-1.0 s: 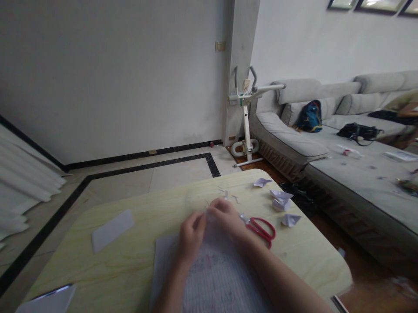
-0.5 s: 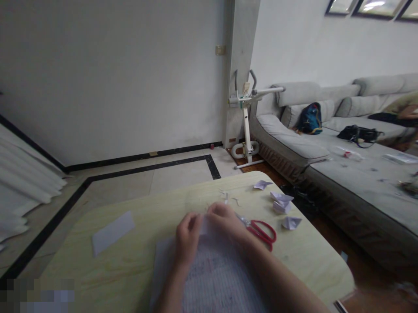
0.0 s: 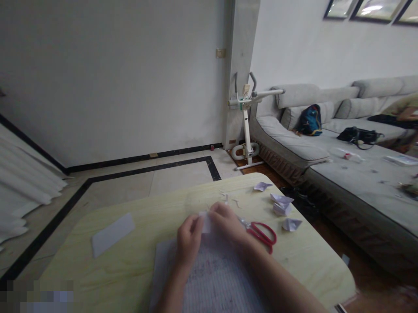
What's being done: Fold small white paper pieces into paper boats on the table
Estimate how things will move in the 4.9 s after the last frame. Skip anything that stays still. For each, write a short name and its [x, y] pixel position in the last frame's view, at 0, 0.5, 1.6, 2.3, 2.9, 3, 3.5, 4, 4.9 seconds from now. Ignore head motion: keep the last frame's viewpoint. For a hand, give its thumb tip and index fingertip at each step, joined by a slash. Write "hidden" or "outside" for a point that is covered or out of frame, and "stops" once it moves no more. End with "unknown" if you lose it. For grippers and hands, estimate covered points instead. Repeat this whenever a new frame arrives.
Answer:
small white folded paper piece: [206, 223] [206, 220] [204, 213] [208, 213] [204, 216] [204, 216] [205, 216] [202, 220] [203, 224]
right hand: [210, 214]/[212, 216] [211, 214]/[213, 217] [208, 216]/[209, 224] [210, 212]/[211, 217] [207, 216]/[210, 221] [207, 216]/[209, 221] [211, 215]/[206, 208] [208, 216]/[205, 217] [208, 218]/[206, 219]

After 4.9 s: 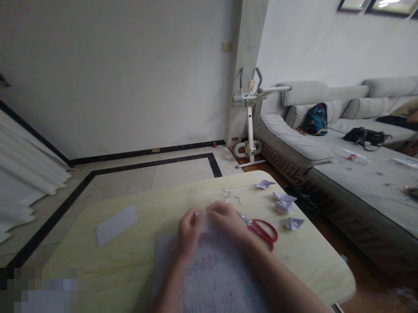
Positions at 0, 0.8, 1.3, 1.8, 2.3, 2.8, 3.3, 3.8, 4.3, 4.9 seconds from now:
right hand: [210, 213]/[207, 214] [208, 216]/[207, 216] [208, 215]/[209, 215] [209, 215]/[209, 215] [209, 212]/[210, 214] [211, 208]/[212, 211] [213, 206]/[215, 209] [213, 214]/[216, 220] [213, 211]/[217, 217] [212, 214]/[216, 222]

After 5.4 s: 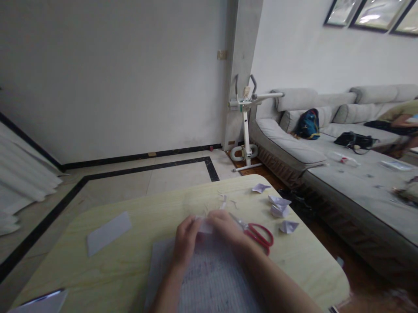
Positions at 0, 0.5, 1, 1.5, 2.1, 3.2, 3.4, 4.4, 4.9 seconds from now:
small white folded paper piece: [205, 226] [204, 226] [204, 223] [207, 219] [200, 216] [198, 216] [197, 216] [202, 216] [205, 218]
left hand: [202, 220]/[200, 229] [199, 218]/[200, 227] [200, 216]/[199, 226] [207, 221]/[207, 227] [199, 218]/[202, 225] [196, 218]/[201, 224] [196, 217]/[202, 220] [203, 218]/[207, 213] [205, 219]/[210, 216]
right hand: [207, 220]/[213, 228] [207, 220]/[212, 229] [204, 219]/[206, 229] [208, 210]/[208, 213] [206, 218]/[201, 207] [203, 222]/[200, 222] [203, 225]/[197, 223] [210, 216]/[205, 206] [206, 215]/[205, 217]

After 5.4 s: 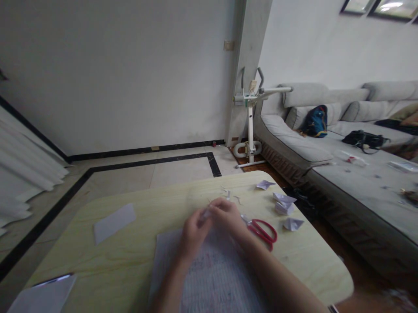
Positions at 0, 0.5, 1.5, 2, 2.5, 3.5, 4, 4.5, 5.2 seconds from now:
left hand: [213, 216]/[212, 210] [212, 214]/[212, 209] [209, 211]/[210, 211] [208, 211]/[210, 211] [207, 211]/[209, 213] [207, 212]/[209, 212] [208, 214]/[209, 216] [205, 212]/[206, 220] [205, 215]/[202, 228]
right hand: [210, 208]/[210, 209] [210, 207]/[209, 209] [210, 207]/[211, 209] [210, 207]/[210, 209] [209, 208]/[210, 211] [210, 208]/[214, 213] [211, 210]/[213, 212] [209, 210]/[211, 213] [208, 211]/[212, 219]

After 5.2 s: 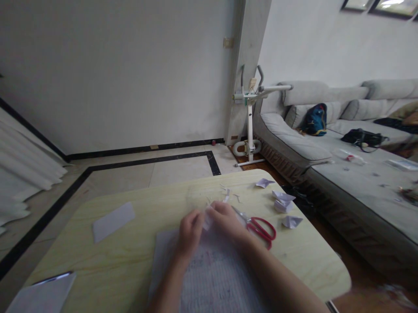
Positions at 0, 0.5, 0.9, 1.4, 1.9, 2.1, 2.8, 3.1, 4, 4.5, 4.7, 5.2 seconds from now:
small white folded paper piece: [207, 220] [207, 217] [207, 212] [204, 209] [207, 204] [207, 204] [208, 207] [210, 213] [209, 216] [208, 217] [209, 217] [209, 212]
left hand: [205, 213]/[202, 226] [203, 213]/[200, 226] [201, 211]/[200, 223] [202, 210]/[202, 220] [202, 210]/[199, 205] [203, 211]/[204, 202] [205, 209]/[208, 206] [210, 212]/[214, 207] [207, 211]/[212, 213] [206, 211]/[211, 213] [207, 212]/[212, 215] [208, 210]/[212, 207]
right hand: [207, 210]/[211, 217] [205, 214]/[206, 223] [205, 213]/[205, 221] [205, 212]/[207, 222] [208, 208]/[209, 215] [208, 211]/[209, 215] [213, 206]/[209, 202] [213, 206]/[211, 208] stops

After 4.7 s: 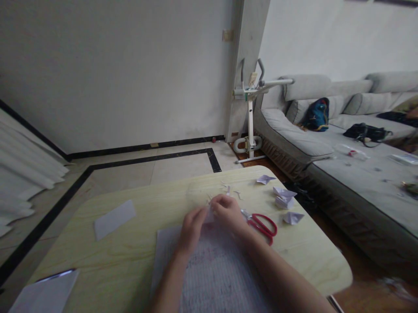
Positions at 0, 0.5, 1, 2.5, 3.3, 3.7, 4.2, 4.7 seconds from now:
left hand: [208, 209]/[212, 212] [209, 207]/[213, 204] [210, 207]/[213, 203] [209, 207]/[212, 206] [210, 207]/[213, 208] [210, 207]/[214, 209] [209, 207]/[212, 212] [208, 208]/[211, 214]

